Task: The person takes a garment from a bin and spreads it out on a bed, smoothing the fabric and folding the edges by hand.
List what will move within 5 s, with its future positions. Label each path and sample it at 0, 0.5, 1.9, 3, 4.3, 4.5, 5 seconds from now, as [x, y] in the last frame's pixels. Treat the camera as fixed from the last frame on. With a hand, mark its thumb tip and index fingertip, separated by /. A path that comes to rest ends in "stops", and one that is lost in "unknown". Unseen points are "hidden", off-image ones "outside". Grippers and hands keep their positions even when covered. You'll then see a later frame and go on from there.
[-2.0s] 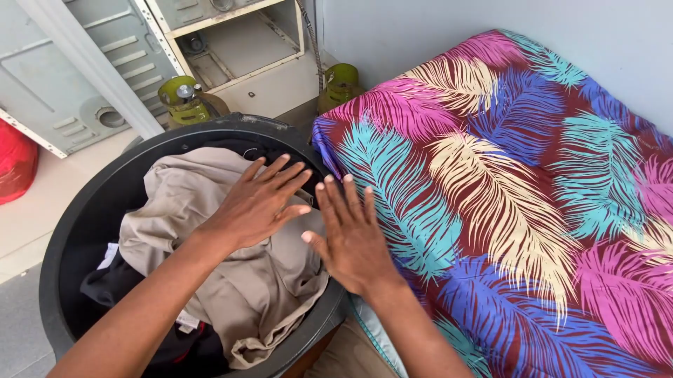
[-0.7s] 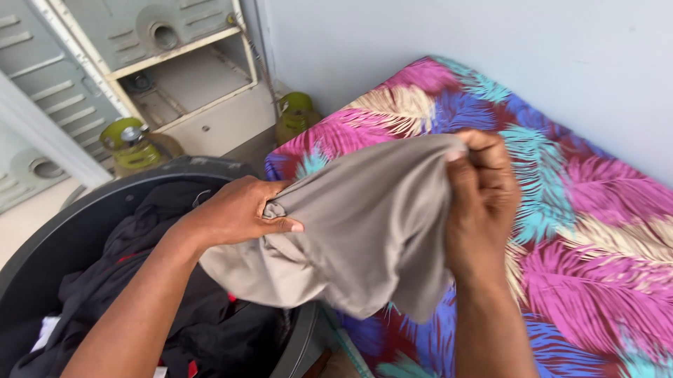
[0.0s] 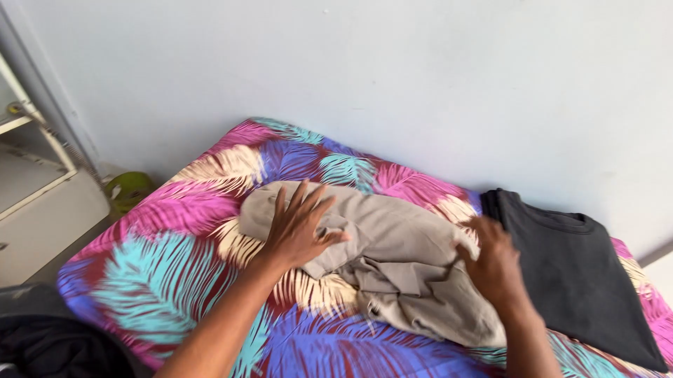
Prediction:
beige t-shirt: [381, 257] [387, 253] [394, 222] [377, 244] [369, 257] [379, 254] [369, 247]
left hand: [348, 238]/[333, 199] [341, 281]/[341, 223] [238, 157]/[244, 157] [365, 218]/[363, 214] [351, 274]/[344, 274] [360, 237]/[364, 238] [353, 205]/[339, 194]
right hand: [459, 246]/[463, 226] [426, 306]/[423, 260] [546, 242]/[525, 260] [452, 275]/[439, 261] [404, 261]/[399, 263] [441, 219]/[432, 225] [399, 229]/[393, 230]

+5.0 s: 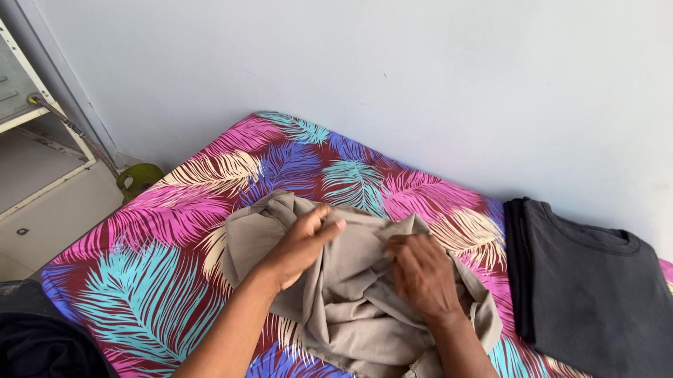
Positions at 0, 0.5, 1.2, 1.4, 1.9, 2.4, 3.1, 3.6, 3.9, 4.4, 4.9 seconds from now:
beige t-shirt: [355, 278] [357, 272] [397, 267] [376, 270] [392, 265] [392, 260] [390, 264] [376, 252] [374, 234] [357, 229] [363, 279]
left hand: [342, 223]/[332, 205] [344, 255]/[341, 241] [442, 296]/[416, 232] [372, 264]/[366, 241] [355, 213]/[376, 215] [295, 205]/[299, 199] [345, 212]/[344, 214] [378, 353]/[384, 298] [391, 269]/[394, 269] [300, 202]/[318, 186] [356, 210]/[351, 193]
right hand: [396, 254]/[389, 254] [356, 269]/[376, 218] [375, 277]/[373, 267] [377, 279]/[375, 259] [378, 272]/[375, 251] [494, 229]/[489, 235] [472, 235]/[508, 201] [423, 252]/[431, 246] [478, 236]/[458, 212] [433, 240]/[432, 211] [395, 265]/[399, 238]

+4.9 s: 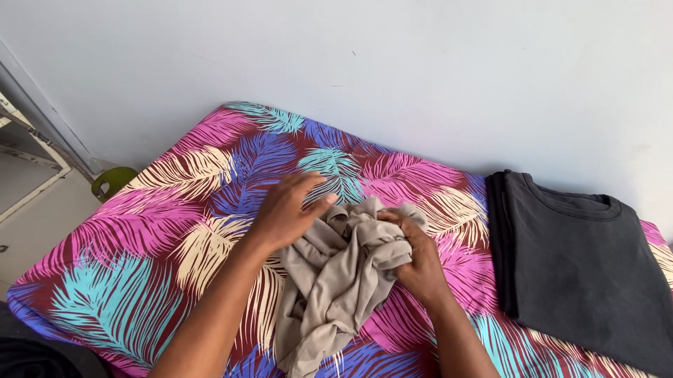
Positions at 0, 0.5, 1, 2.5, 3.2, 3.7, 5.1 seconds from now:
beige t-shirt: [342, 273] [381, 230] [336, 238] [353, 269] [347, 249] [345, 262] [352, 245]
left hand: [330, 202]/[325, 184] [244, 136]/[255, 136] [382, 265]/[380, 247] [361, 220]/[347, 191] [265, 160]/[276, 166] [350, 287]/[352, 239] [339, 221]/[336, 218]
right hand: [374, 255]/[376, 228] [425, 226]/[422, 209] [373, 246]/[388, 211] [417, 224]/[418, 211] [466, 205]/[450, 196] [413, 229]/[401, 217] [389, 277]/[394, 281]

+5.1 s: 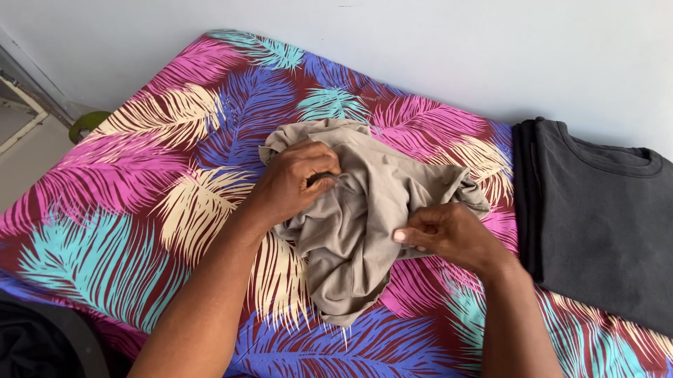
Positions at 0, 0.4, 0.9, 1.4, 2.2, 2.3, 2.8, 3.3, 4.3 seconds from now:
beige t-shirt: [357, 205] [353, 199] [376, 191] [375, 202] [360, 222] [357, 238] [379, 237] [374, 237] [387, 187]
left hand: [343, 177]/[339, 173] [300, 138]/[307, 134] [348, 181]/[337, 160] [375, 207]/[382, 167] [387, 305]/[348, 313] [393, 358]/[367, 348] [319, 287]/[317, 285] [315, 212]/[307, 190] [209, 66]/[161, 22]
right hand: [401, 241]/[405, 244] [364, 213]/[401, 140] [391, 211]/[480, 124] [421, 195]/[439, 134] [483, 292]/[449, 285] [447, 358]/[427, 351] [513, 273]/[516, 260] [423, 328]/[416, 279] [543, 222]/[528, 203]

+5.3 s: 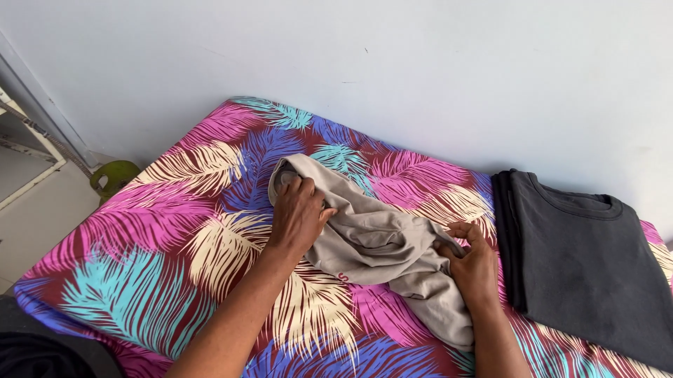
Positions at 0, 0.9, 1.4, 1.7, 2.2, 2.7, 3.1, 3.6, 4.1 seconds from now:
left hand: [335, 210]/[318, 202] [314, 187]/[317, 190] [345, 245]/[349, 225] [378, 266]/[380, 260] [356, 261]/[381, 220] [363, 268]/[379, 236] [395, 252]/[388, 220] [402, 283]/[395, 227] [380, 236]/[384, 240]
right hand: [437, 245]/[451, 229] [453, 231]/[460, 236] [455, 242]/[462, 242] [399, 258]/[387, 252] [384, 260]/[394, 256] [402, 246]/[425, 212] [404, 238]/[404, 221] [407, 241]/[413, 244] [461, 243]/[465, 241]

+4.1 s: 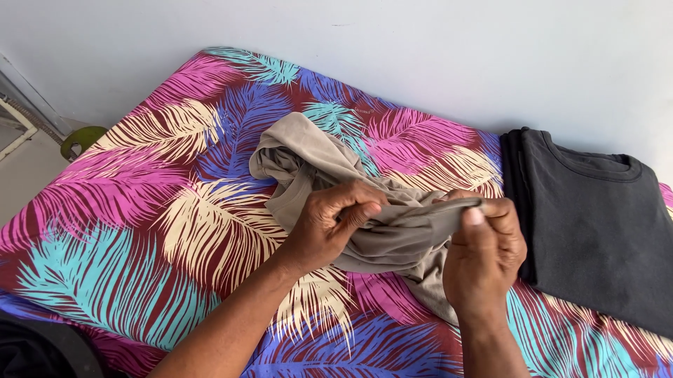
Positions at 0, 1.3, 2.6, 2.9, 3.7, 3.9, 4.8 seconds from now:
beige t-shirt: [373, 215] [369, 213] [342, 189] [356, 27] [336, 227] [336, 226] [323, 219]
left hand: [377, 210]/[381, 214] [328, 186]/[332, 176] [247, 194]/[271, 149] [235, 73]/[223, 25] [188, 141]/[199, 130] [236, 152]/[226, 137] [254, 118]/[245, 108]
right hand: [474, 217]/[479, 214] [437, 205]/[430, 198] [425, 238]/[409, 226] [486, 81]/[489, 41] [493, 312]/[483, 298] [447, 236]/[468, 212] [403, 152]/[416, 167]

